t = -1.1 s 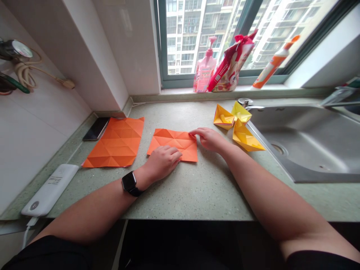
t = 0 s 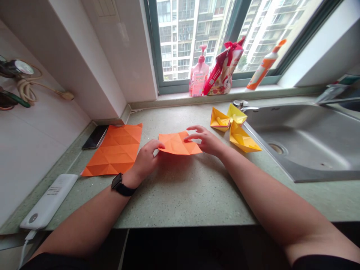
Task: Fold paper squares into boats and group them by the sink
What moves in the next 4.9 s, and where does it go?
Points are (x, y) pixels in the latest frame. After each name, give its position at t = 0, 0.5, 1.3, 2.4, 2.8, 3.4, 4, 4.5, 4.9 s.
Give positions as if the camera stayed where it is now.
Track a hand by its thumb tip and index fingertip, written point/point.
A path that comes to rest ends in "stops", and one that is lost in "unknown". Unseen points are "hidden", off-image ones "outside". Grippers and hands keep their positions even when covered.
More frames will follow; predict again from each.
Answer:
folded orange paper sheet: (179, 143) (176, 143) (176, 145) (175, 147) (175, 149) stops
left hand: (164, 149)/(164, 151) (162, 155)/(167, 155) (166, 154)/(156, 131) (178, 174)/(183, 158) (178, 174)/(183, 159) (185, 169)/(186, 154) (182, 173)/(184, 156) (167, 185)/(173, 168) (173, 167)/(165, 171)
right hand: (190, 145)/(184, 142) (190, 149)/(187, 152) (188, 146)/(184, 130) (181, 154)/(181, 137) (188, 147)/(187, 131) (183, 149)/(185, 134) (183, 148)/(185, 134) (182, 148)/(185, 135) (187, 144)/(186, 134)

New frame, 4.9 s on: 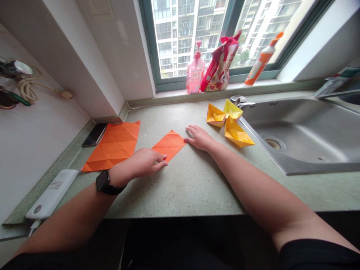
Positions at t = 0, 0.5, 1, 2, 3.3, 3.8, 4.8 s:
folded orange paper sheet: (169, 146) (169, 146) (162, 141) (156, 143) (166, 146) stops
left hand: (169, 161)/(162, 166) (157, 150)/(158, 145) (150, 143)/(149, 146) (161, 158)/(164, 156) (165, 164)/(171, 165) (165, 161)/(170, 159) (167, 161)/(171, 163)
right hand: (184, 140)/(183, 130) (179, 143)/(185, 148) (177, 148)/(176, 150) (175, 149)/(173, 152) (183, 149)/(181, 151) (178, 147)/(176, 143) (173, 156)/(170, 146)

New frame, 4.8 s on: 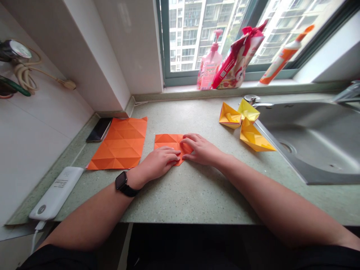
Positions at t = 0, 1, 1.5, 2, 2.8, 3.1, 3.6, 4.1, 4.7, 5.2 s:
left hand: (177, 163)/(182, 164) (177, 163)/(181, 166) (176, 166)/(179, 169) (176, 169)/(178, 171) (176, 169)/(179, 171) (175, 169)/(178, 171) (176, 168)/(181, 166) (160, 155)/(172, 151) (164, 152)/(169, 154) (168, 150)/(170, 142)
right hand: (182, 157)/(179, 146) (183, 157)/(183, 135) (194, 143)/(196, 127) (194, 137)/(192, 123) (191, 149)/(192, 128) (200, 136)/(197, 123) (193, 152)/(181, 155) (194, 151)/(181, 154) (196, 153)/(184, 158) (193, 154)/(177, 146)

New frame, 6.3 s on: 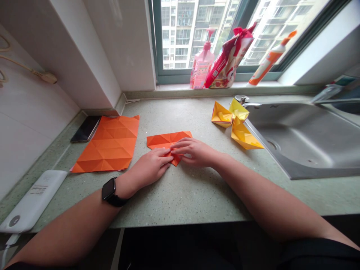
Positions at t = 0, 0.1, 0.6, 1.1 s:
left hand: (171, 164)/(177, 164) (171, 164)/(178, 164) (172, 169)/(177, 170) (165, 162)/(168, 164)

